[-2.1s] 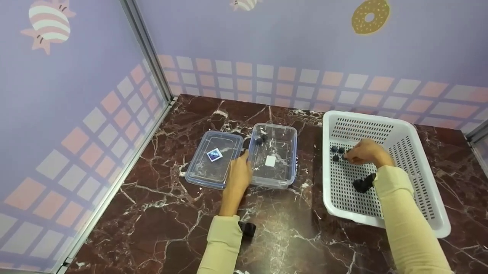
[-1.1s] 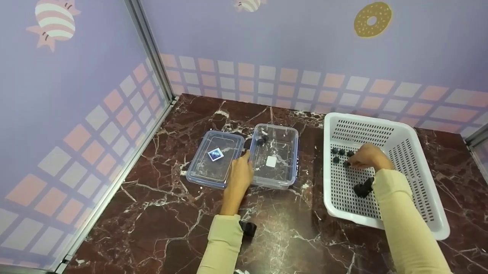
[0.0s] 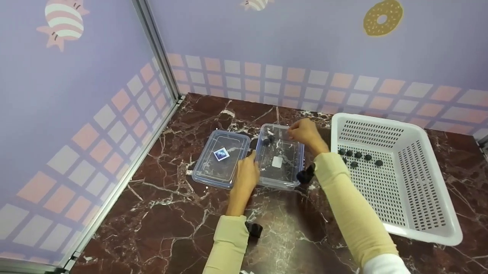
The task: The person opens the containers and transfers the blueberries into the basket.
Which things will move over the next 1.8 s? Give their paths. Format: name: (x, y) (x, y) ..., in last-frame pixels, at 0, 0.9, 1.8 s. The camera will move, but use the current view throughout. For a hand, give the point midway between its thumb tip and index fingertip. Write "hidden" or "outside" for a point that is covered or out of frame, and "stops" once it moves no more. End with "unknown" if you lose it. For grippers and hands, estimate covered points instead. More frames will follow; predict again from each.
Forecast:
right hand: (286, 130) (270, 139) unknown

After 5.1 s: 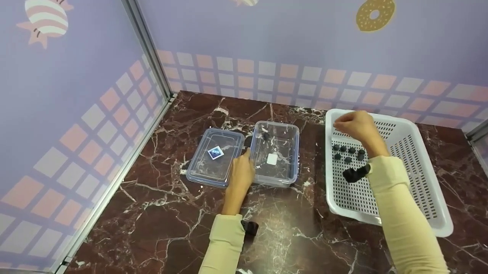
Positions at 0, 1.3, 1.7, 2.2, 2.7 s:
right hand: (330, 122) (268, 134) (263, 135) (259, 137) unknown

